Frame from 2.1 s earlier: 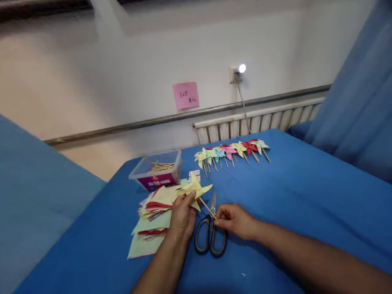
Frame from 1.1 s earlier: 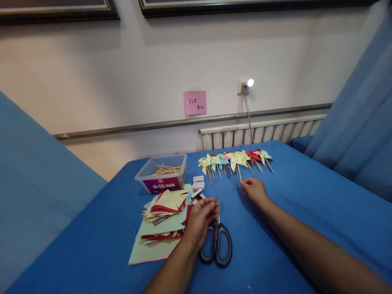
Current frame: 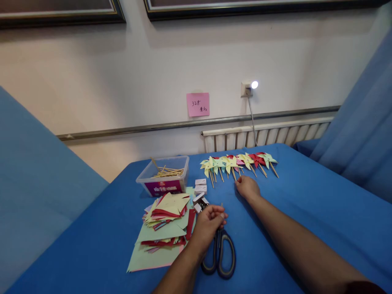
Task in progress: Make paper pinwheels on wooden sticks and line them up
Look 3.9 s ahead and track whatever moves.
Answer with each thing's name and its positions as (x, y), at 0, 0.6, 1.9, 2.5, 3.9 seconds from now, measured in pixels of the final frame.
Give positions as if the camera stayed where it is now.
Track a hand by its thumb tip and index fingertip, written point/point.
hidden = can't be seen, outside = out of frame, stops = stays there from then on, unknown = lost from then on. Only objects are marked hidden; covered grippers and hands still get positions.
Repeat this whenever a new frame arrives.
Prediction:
yellow slit paper square: (173, 203) (173, 203) (180, 200) (167, 186) (224, 211)
left hand: (227, 215)/(224, 212) (233, 223)/(232, 219) (183, 208)/(180, 203) (164, 191)/(162, 190) (225, 210)/(225, 205)
right hand: (237, 182)/(238, 185) (236, 195)/(234, 195) (221, 227)/(221, 230) (221, 221)/(222, 224) (232, 203)/(233, 210)

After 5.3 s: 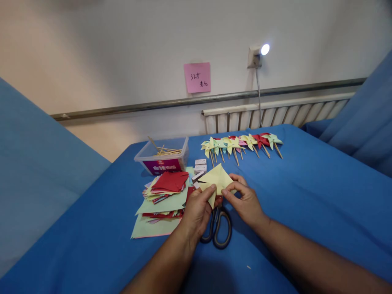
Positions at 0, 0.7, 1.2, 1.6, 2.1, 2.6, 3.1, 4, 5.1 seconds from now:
yellow slit paper square: (216, 181) (219, 183) (219, 184) (219, 183) (218, 184) (216, 183) (224, 200) (227, 186) (211, 185)
left hand: (218, 185)/(217, 181) (220, 186)/(220, 181) (222, 187)/(222, 182) (222, 188)/(222, 183) (223, 189)/(221, 186) (220, 186)/(219, 185) (224, 199)/(220, 190) (220, 188)/(219, 189) (212, 186)/(212, 181)
right hand: (224, 191)/(225, 195) (225, 192)/(228, 196) (225, 193)/(228, 198) (224, 193)/(228, 198) (223, 193)/(227, 199) (221, 194)/(224, 197) (234, 178)/(230, 178) (229, 183)/(232, 178) (227, 200)/(218, 185)

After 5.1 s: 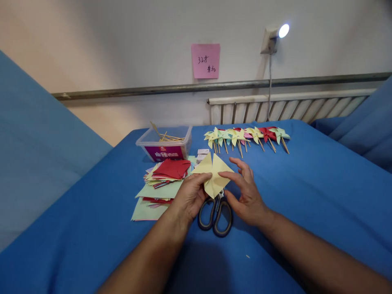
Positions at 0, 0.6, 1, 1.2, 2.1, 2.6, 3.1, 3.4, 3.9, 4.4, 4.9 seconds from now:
yellow slit paper square: (213, 174) (218, 175) (220, 177) (219, 177) (220, 177) (220, 179) (228, 200) (228, 200) (228, 185) (229, 181) (217, 172)
left hand: (215, 175)/(214, 170) (221, 179)/(222, 174) (225, 181)/(223, 180) (225, 182)/(224, 178) (227, 182)/(225, 181) (226, 183)/(224, 182) (225, 201)/(224, 187) (225, 204)/(225, 191) (226, 186)/(219, 172) (229, 184)/(227, 179) (215, 174)/(216, 168)
right hand: (229, 190)/(221, 174) (224, 189)/(225, 189) (229, 182)/(230, 185) (230, 181)/(231, 185) (229, 183)/(231, 186) (229, 182)/(230, 179) (232, 184)/(230, 177) (226, 199)/(229, 186) (227, 184)/(231, 177) (228, 180)/(234, 173) (226, 192)/(220, 185)

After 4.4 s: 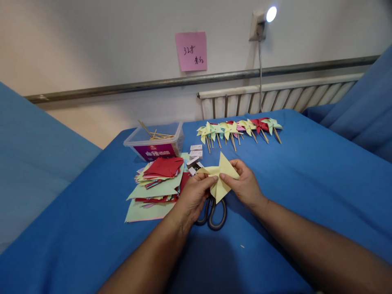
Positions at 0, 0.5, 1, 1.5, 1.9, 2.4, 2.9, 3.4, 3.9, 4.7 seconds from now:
yellow slit paper square: (220, 176) (208, 168) (213, 171) (214, 172) (214, 173) (219, 183) (221, 193) (220, 175) (220, 176) (205, 170)
left hand: (221, 179)/(220, 174) (206, 170)/(207, 164) (215, 174)/(214, 169) (217, 176)/(214, 177) (219, 178)/(216, 179) (217, 185)/(217, 184) (218, 194)/(218, 194) (220, 176)/(217, 171) (220, 177)/(218, 172) (206, 169)/(205, 165)
right hand: (219, 175)/(225, 168) (218, 187)/(212, 181) (219, 178)/(221, 180) (220, 177)/(222, 181) (220, 177)/(223, 181) (223, 169)/(223, 165) (217, 191)/(215, 177) (222, 171)/(228, 163) (220, 173)/(226, 165) (219, 187)/(215, 171)

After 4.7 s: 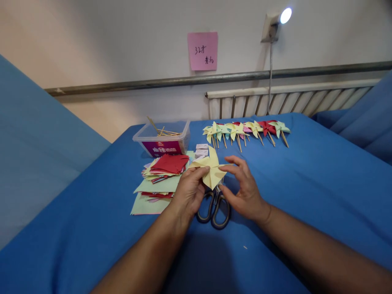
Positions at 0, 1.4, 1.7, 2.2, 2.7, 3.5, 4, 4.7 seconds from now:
yellow slit paper square: (211, 168) (221, 171) (221, 172) (223, 177) (223, 175) (222, 179) (227, 182) (244, 218)
left hand: (212, 168)/(211, 163) (226, 174)/(221, 169) (225, 175)/(222, 170) (225, 179)/(222, 173) (225, 178)/(220, 175) (224, 183)/(220, 176) (226, 185)/(223, 179) (244, 219)/(243, 205)
right hand: (224, 186)/(221, 170) (228, 177)/(230, 181) (227, 177)/(229, 181) (227, 172)/(231, 164) (224, 174)/(230, 167) (221, 180)/(225, 172) (240, 162)/(234, 167) (211, 176)/(204, 170)

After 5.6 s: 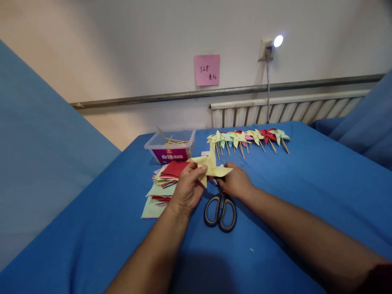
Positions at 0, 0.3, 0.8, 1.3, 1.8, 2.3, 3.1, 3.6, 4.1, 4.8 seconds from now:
yellow slit paper square: (210, 166) (210, 165) (211, 166) (211, 165) (210, 164) (218, 169) (221, 170) stops
left hand: (210, 167)/(207, 159) (210, 166)/(206, 159) (210, 166)/(208, 160) (211, 167)/(208, 161) (210, 166)/(205, 160) (217, 169)/(213, 167) (220, 171)/(216, 168) stops

